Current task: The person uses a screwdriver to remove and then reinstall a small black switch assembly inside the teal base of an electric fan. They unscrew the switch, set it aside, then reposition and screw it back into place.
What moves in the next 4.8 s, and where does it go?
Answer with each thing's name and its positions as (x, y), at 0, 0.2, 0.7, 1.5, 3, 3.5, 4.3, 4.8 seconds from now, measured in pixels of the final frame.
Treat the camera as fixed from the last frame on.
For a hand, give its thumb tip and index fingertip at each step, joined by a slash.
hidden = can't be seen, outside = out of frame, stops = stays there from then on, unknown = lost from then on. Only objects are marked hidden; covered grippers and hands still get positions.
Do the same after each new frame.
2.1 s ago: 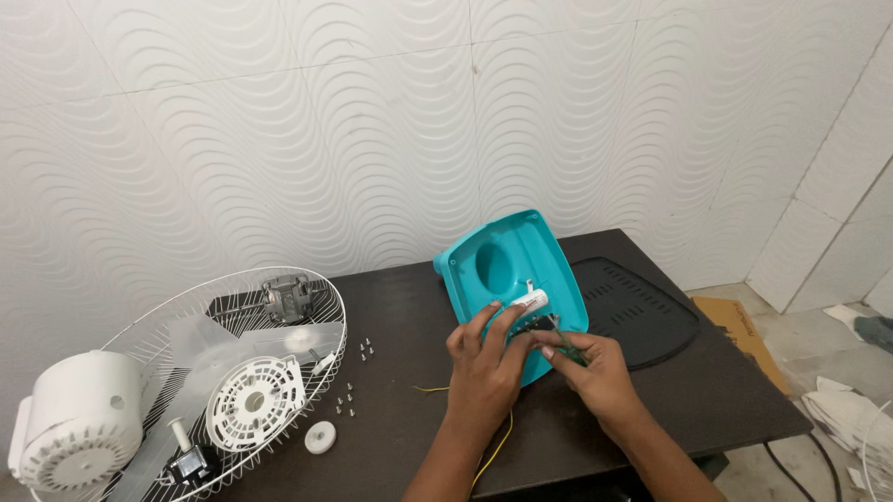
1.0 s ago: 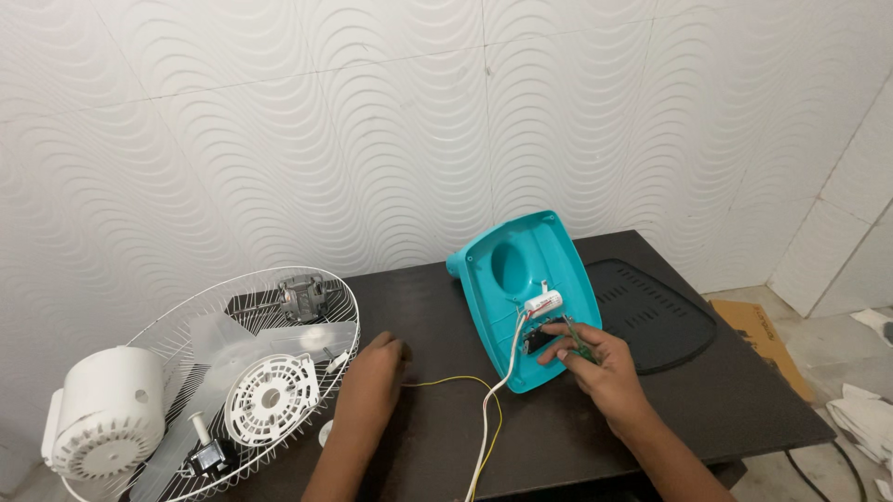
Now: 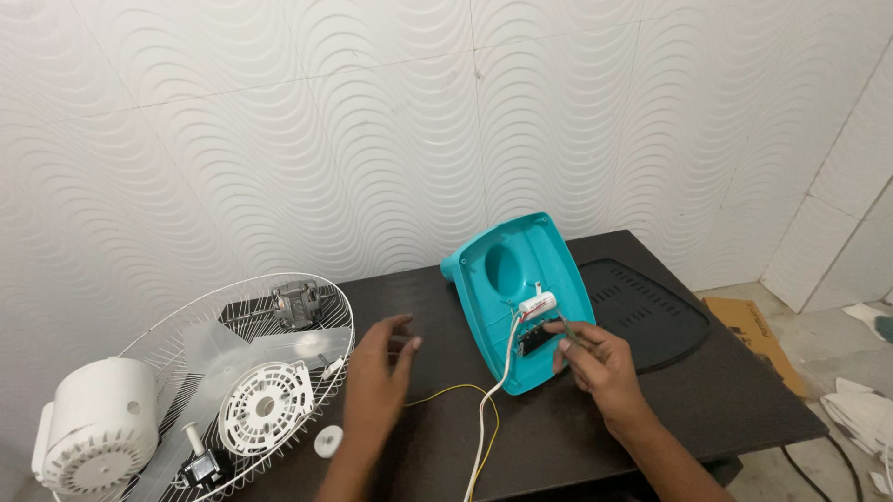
green-handled screwdriver: (575, 337) (595, 329) (606, 333) (595, 346) (583, 358) (577, 353) (574, 347) (580, 352)
left hand: (416, 344)/(409, 321) (506, 346)/(444, 307) (519, 343)/(480, 307) (522, 345)/(488, 313) (520, 347)/(499, 334) stops
right hand: (564, 343)/(549, 327) (604, 320)/(581, 310) (594, 335)/(591, 321) (587, 345)/(583, 340) (579, 358)/(574, 340) (591, 370)/(572, 345) (570, 366)/(576, 339) (596, 368)/(574, 345)

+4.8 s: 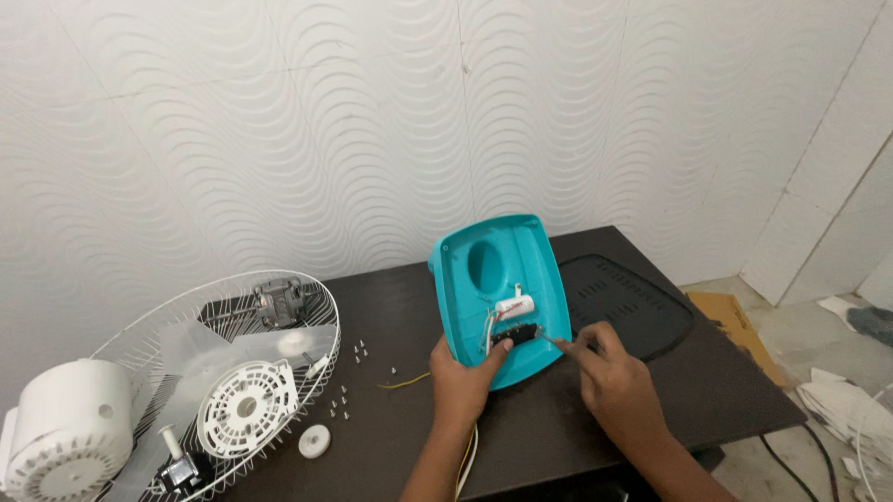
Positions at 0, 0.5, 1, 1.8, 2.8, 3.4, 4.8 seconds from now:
right hand: (580, 361)/(559, 338) (571, 355)/(565, 337) (571, 355)/(563, 337) (571, 357)/(560, 335) (563, 357)/(557, 339) (568, 360)/(558, 341) (568, 351)/(564, 334)

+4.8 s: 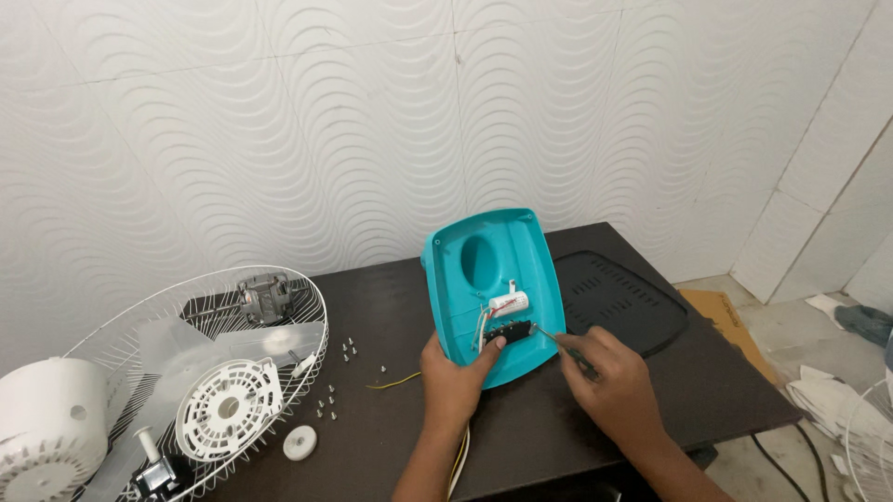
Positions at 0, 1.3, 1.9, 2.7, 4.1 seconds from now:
green-handled screwdriver: (567, 350) (552, 336) (542, 341) (555, 346) (555, 350)
right hand: (563, 354)/(559, 336) (551, 334)/(570, 345) (543, 349)/(554, 347) (557, 358)/(568, 351) (556, 356)/(573, 362)

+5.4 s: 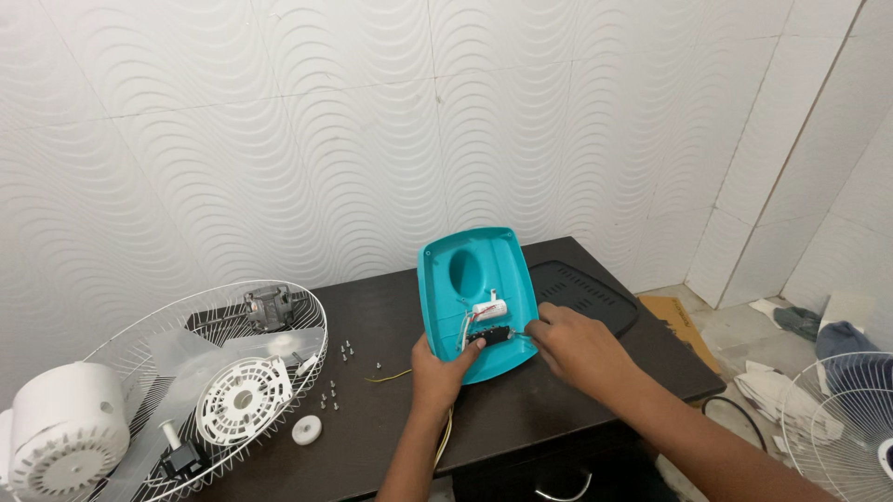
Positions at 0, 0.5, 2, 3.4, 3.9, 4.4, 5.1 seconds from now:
green-handled screwdriver: (529, 337) (531, 338) (551, 342) (529, 329) (530, 335) (524, 347) (534, 339)
left hand: (483, 343)/(467, 329) (485, 343)/(469, 328) (482, 341)/(466, 329) (480, 336)/(470, 327) (480, 336)/(454, 314) (501, 352)/(499, 341) (429, 348)/(426, 340)
right hand: (532, 347)/(535, 336) (542, 351)/(529, 337) (546, 344)/(541, 335) (517, 335)/(525, 335) (523, 338)/(522, 329) (514, 353)/(508, 356) (520, 340)/(512, 345)

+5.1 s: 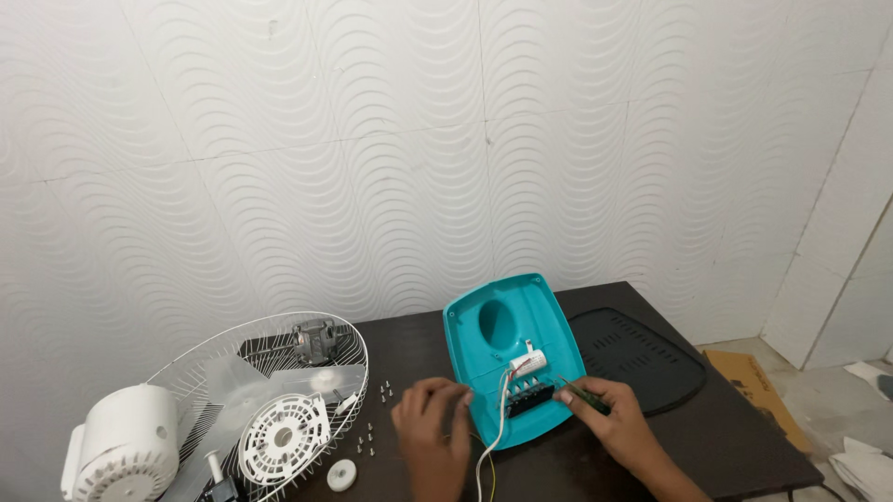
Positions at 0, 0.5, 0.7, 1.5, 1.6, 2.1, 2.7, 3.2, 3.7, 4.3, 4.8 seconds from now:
green-handled screwdriver: (582, 396) (586, 396) (587, 396) (581, 379) (581, 378) (584, 388) (573, 368) (569, 364) (567, 364) (562, 362) (544, 359)
left hand: (467, 402)/(465, 393) (399, 400)/(401, 400) (401, 401)/(403, 406) (472, 370)/(442, 330) (516, 392)/(497, 346) (524, 376)/(530, 360) (524, 378)/(529, 365) stops
right hand: (566, 396)/(557, 399) (566, 397)/(558, 403) (566, 397)/(557, 403) (589, 383)/(571, 373) (592, 386)/(576, 370) (576, 390)/(571, 378) (561, 368)/(559, 356) (557, 365)/(555, 355) (557, 366)/(554, 358) (551, 365)/(551, 355) (563, 376)/(546, 357)

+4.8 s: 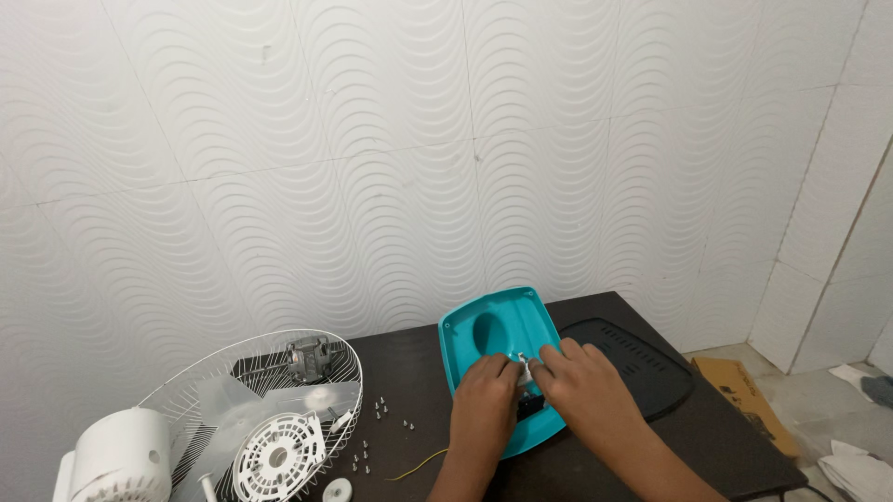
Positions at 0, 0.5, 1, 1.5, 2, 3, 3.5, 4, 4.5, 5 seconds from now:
right hand: (552, 379)/(536, 361) (538, 371)/(556, 384) (550, 379)/(554, 377) (551, 372)/(551, 369) (533, 374)/(545, 367) (544, 364)/(534, 355) (544, 363)/(532, 352) (538, 366)/(540, 361) (554, 375)/(551, 372) (545, 371)/(552, 374)

